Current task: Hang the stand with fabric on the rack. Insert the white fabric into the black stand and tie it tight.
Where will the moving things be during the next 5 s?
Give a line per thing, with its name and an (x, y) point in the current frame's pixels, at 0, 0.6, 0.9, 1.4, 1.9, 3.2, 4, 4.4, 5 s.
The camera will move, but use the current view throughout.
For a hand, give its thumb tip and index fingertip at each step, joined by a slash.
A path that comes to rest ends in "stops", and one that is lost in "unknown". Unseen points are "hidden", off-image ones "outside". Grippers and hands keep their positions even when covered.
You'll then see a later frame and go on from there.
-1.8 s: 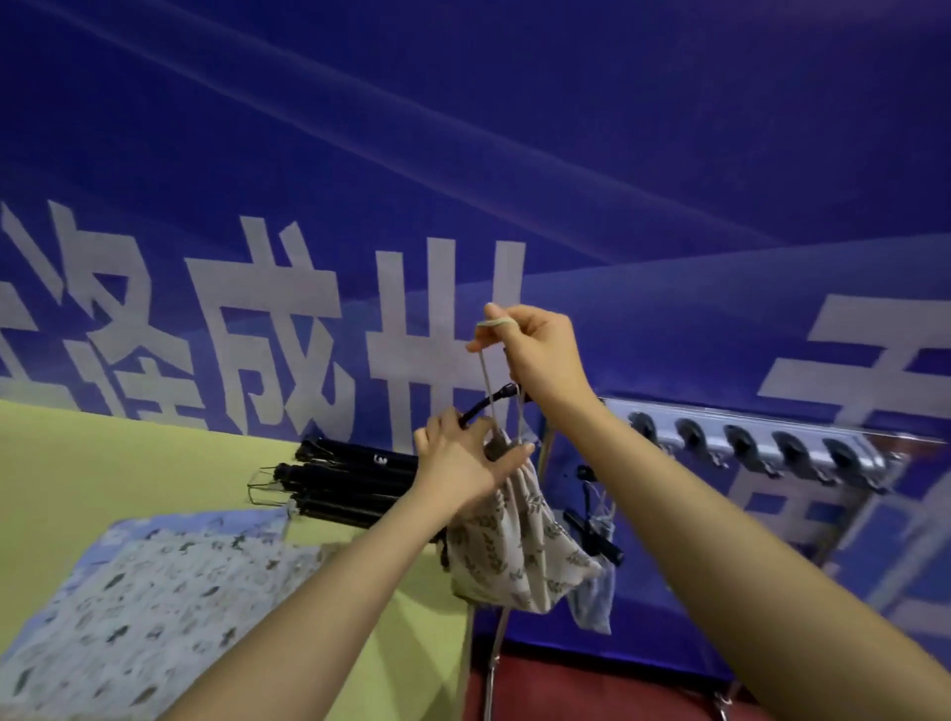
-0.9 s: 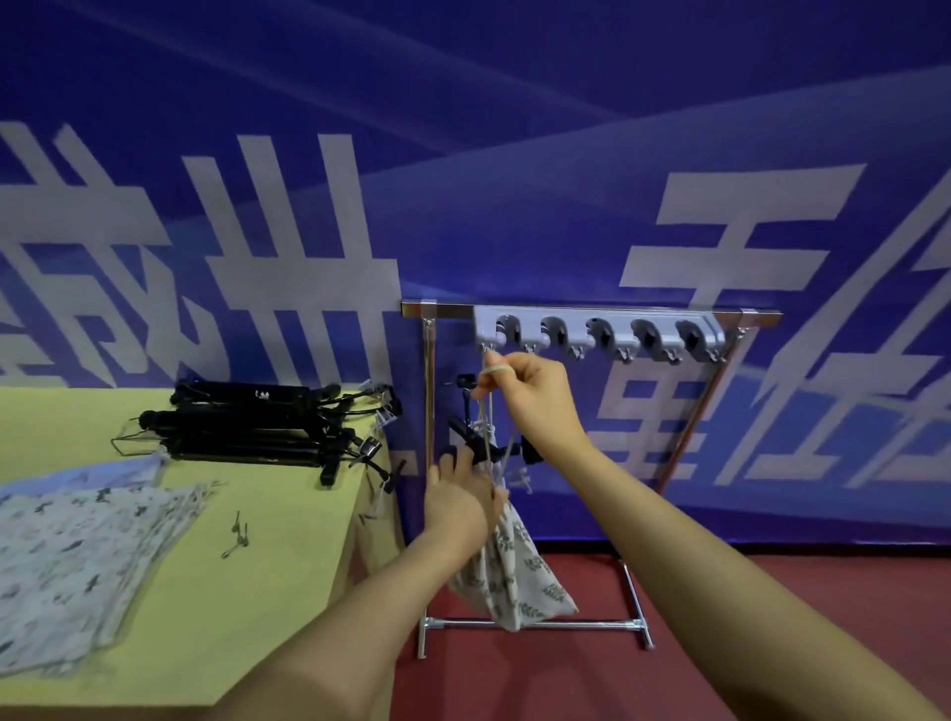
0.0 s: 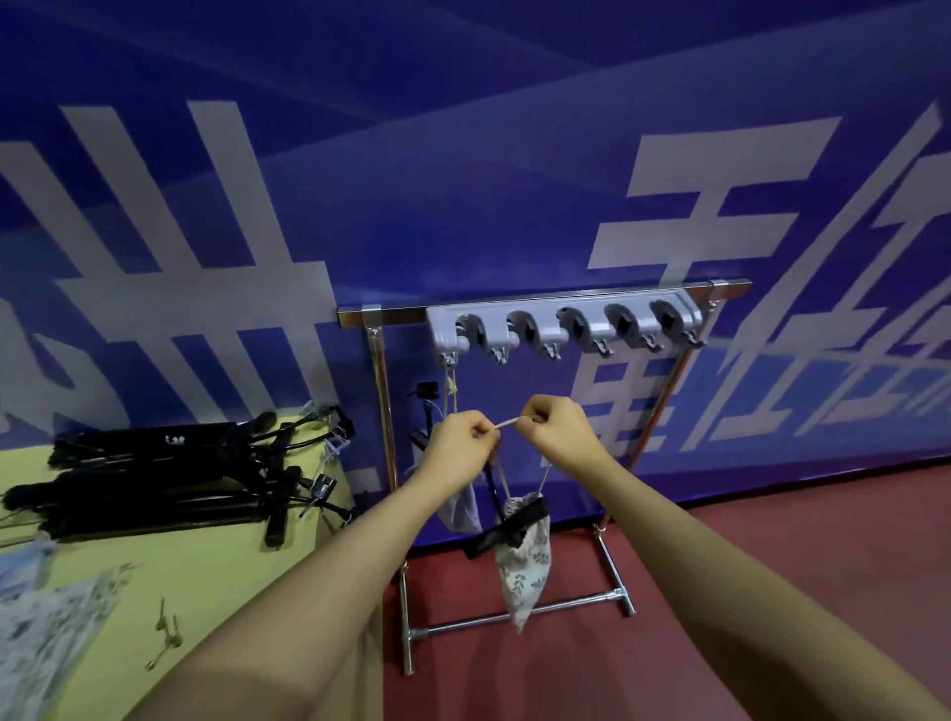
leaf-print drawstring bag with black pump: (522, 557) (498, 490) (483, 499) stops
white animal-print drawstring bag: (45, 647) (45, 647) (45, 647) (45, 647) (45, 647) (136, 707) (193, 594) (208, 605) (216, 609)
left hand: (494, 433)/(498, 445) (487, 366)/(496, 378) (491, 378)/(496, 388) (416, 418)/(423, 420) (171, 521)/(185, 515) outside outside outside/(10, 551) (17, 651)/(44, 563)
right hand: (523, 420)/(531, 431) (513, 357)/(517, 368) (510, 369)/(517, 383) (455, 406)/(459, 419) (233, 505)/(231, 515) outside (62, 533)/(87, 510) (173, 623)/(187, 613) (195, 612)/(191, 616)

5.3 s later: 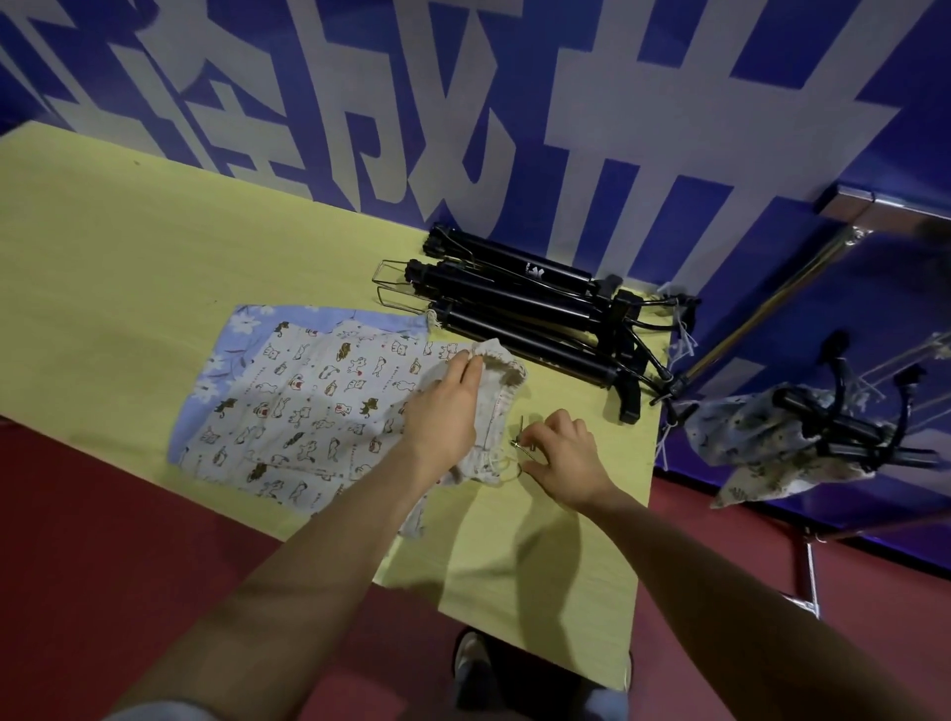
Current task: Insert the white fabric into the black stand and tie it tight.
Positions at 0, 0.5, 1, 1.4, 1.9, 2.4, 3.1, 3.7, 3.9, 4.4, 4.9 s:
white animal-print drawstring bag: (478, 424) (479, 419) (459, 397) (462, 394) (456, 415) (455, 391) (453, 370) (449, 389) (446, 384) (441, 365) (447, 348)
black hand pump with hose: (513, 297) (513, 297) (513, 297) (509, 295) (505, 300) (518, 262) (580, 344) (575, 303) (564, 263) (482, 177) (443, 139)
small metal inflation needle: (528, 444) (530, 408) hidden hidden hidden hidden hidden hidden hidden hidden hidden
left hand: (449, 412)/(473, 350) (441, 410)/(478, 338) (430, 351)/(444, 262) (441, 304)/(436, 256) (429, 309)/(434, 271) (416, 299)/(414, 254) (413, 329)/(428, 251) (480, 354)/(477, 262) (484, 320)/(470, 283) (453, 262)/(441, 257) (436, 255)/(411, 264)
right hand: (521, 457)/(520, 437) (537, 412)/(536, 418) (454, 348)/(467, 340) (519, 299)/(523, 269) (508, 309)/(520, 288) (530, 278)/(535, 230) (590, 373)/(585, 323) (559, 338)/(536, 300) (525, 291)/(508, 264) (485, 294)/(492, 283) (491, 268)/(474, 262)

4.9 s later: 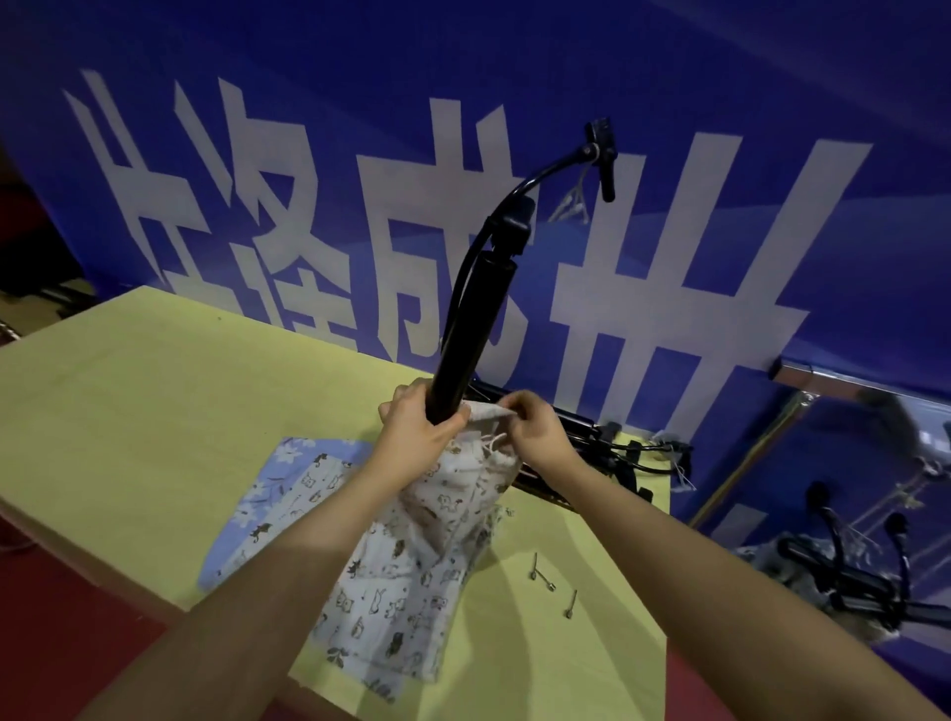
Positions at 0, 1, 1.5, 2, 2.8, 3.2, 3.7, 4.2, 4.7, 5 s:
white animal-print drawstring bag: (464, 483) (468, 490) (477, 500) (472, 489) (491, 477) (498, 471) (478, 468) (476, 455) (478, 416) (478, 441)
black hand pump with hose: (475, 320) (497, 359) (499, 381) (471, 387) (484, 363) (480, 362) (482, 363) (473, 339) (469, 304) (476, 336)
left hand: (471, 404)/(449, 409) (464, 430)/(443, 395) (436, 420)/(439, 364) (442, 394)/(483, 338) (492, 367)/(489, 325) (518, 360)/(486, 344) (503, 380)/(499, 370) (488, 358)/(494, 330) (477, 319)/(483, 261) (484, 354)/(490, 296)
right hand: (510, 414)/(497, 409) (485, 372)/(494, 355) (481, 405)/(499, 388) (460, 428)/(476, 407) (509, 435)/(527, 452) (541, 376)/(531, 380) (547, 312)/(532, 325) (556, 301)/(533, 294) (574, 225)/(552, 224) (530, 275)/(529, 285)

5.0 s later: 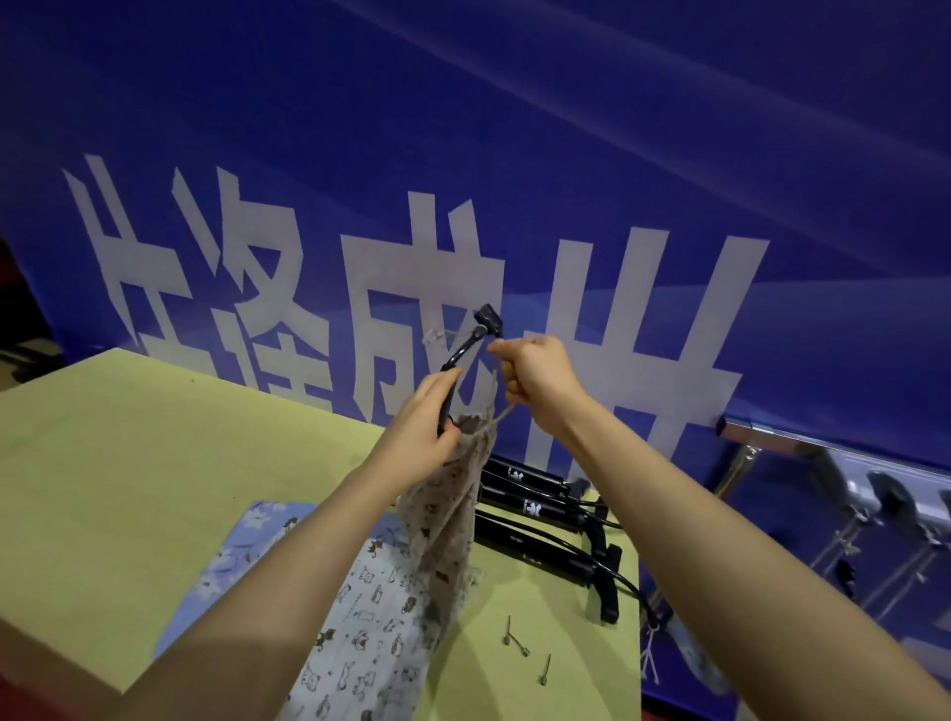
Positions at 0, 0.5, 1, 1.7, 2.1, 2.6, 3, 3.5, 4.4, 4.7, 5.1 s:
white animal-print drawstring bag: (449, 498) (447, 514) (455, 512) (525, 525) (527, 522) (532, 546) (546, 524) (555, 526) (782, 674) outside outside
black hand pump with hose: (447, 398) (436, 388) (419, 387) (454, 490) (417, 471) (471, 498) (492, 490) (514, 493) (926, 690) outside outside
left hand: (454, 415)/(460, 363) (489, 409)/(479, 392) (480, 416)/(453, 424) (500, 415)/(491, 424) (514, 424)/(500, 430) (554, 434)/(516, 459) (551, 427)/(535, 443) (601, 436)/(561, 441) outside outside outside
right hand: (495, 345)/(493, 354) (499, 331)/(478, 342) (496, 334)/(484, 339) (493, 315)/(519, 345) (522, 314)/(548, 343) (533, 303)/(550, 347) (554, 287)/(575, 340) (611, 276)/(626, 329) outside outside outside

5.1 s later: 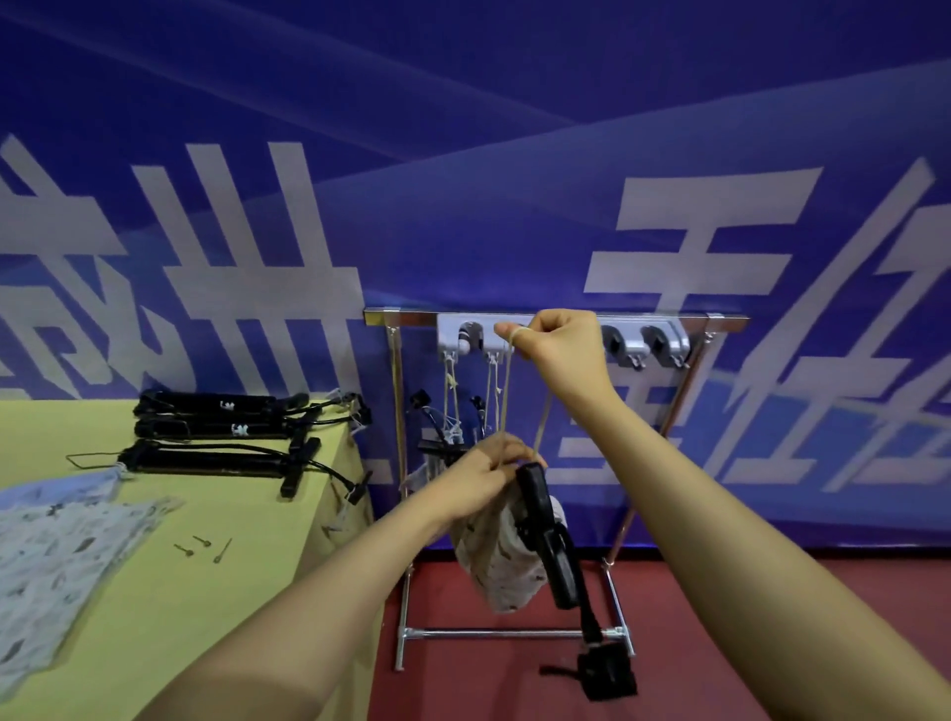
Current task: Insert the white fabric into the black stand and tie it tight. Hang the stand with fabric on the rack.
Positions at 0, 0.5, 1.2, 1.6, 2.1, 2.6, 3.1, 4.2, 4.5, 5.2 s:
white animal-print drawstring bag: (502, 553) (538, 545) (561, 496) (521, 485) (526, 498) stops
black hand pump with hose: (544, 528) (530, 513) (574, 486) (517, 466) (527, 463) stops
white animal-print drawstring bag: (52, 572) (52, 572) (52, 572) (52, 572) (52, 572) (52, 572) (52, 572) (55, 575) (46, 549) (78, 511)
left hand: (510, 467)/(529, 464) (551, 442)/(550, 455) (537, 384)/(545, 394) (528, 370)/(532, 386) (513, 386)/(514, 386) (387, 416)/(394, 420) (158, 482)/(170, 485) (87, 483)/(86, 492) (80, 479)/(73, 470) (49, 503)/(79, 427)
right hand: (497, 321)/(527, 354) (551, 316)/(576, 349) (559, 373)/(562, 376) (553, 368)/(549, 376) (545, 395)/(544, 404) (431, 419)/(426, 429) (226, 474)/(212, 483) (118, 488)/(106, 495) (106, 471)/(108, 476) (126, 479)/(161, 463)

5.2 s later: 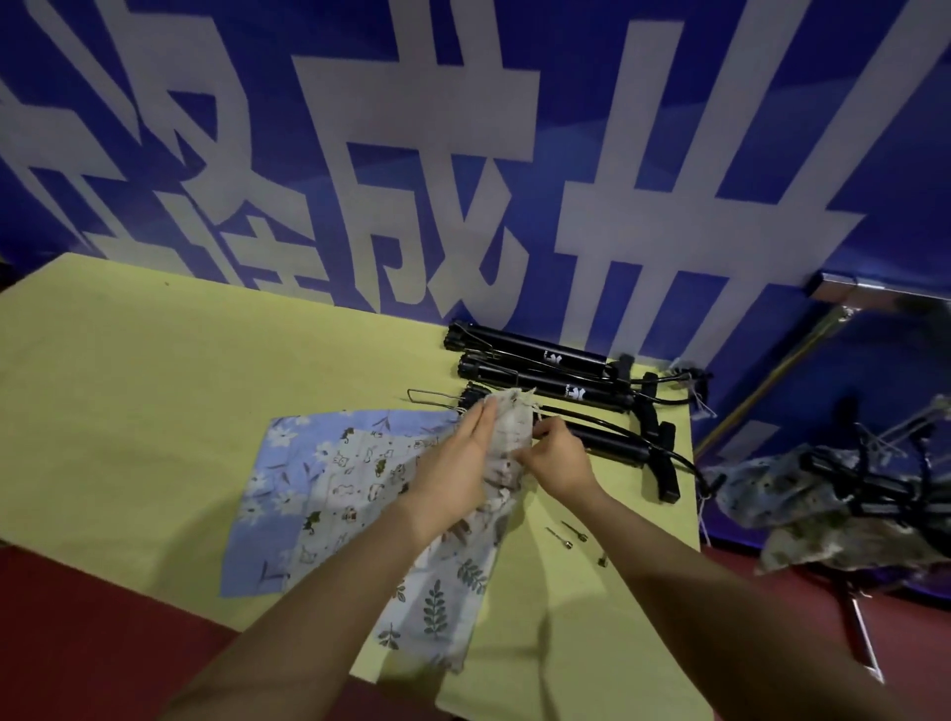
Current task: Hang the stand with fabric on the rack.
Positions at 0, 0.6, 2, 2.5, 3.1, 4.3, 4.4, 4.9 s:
white animal-print drawstring bag: (483, 483) (510, 491) (508, 487) (503, 484) (492, 451) (492, 462) (491, 457) (465, 476)
black hand pump with hose: (580, 436) (580, 436) (569, 427) (565, 411) (604, 380) (611, 425) (610, 434) (595, 454)
left hand: (466, 473)/(492, 389) (486, 498)/(508, 408) (484, 420)/(486, 372) (467, 421)/(479, 379) (448, 400)/(446, 352) (457, 427)/(474, 419) (454, 422)/(472, 403) (482, 452)/(506, 376)
right hand: (512, 449)/(535, 432) (578, 515)/(577, 504) (566, 441)/(568, 411) (559, 427)/(569, 397) (612, 418)/(616, 369) (613, 463)/(623, 417) (612, 474)/(617, 428) (594, 467)/(576, 416)

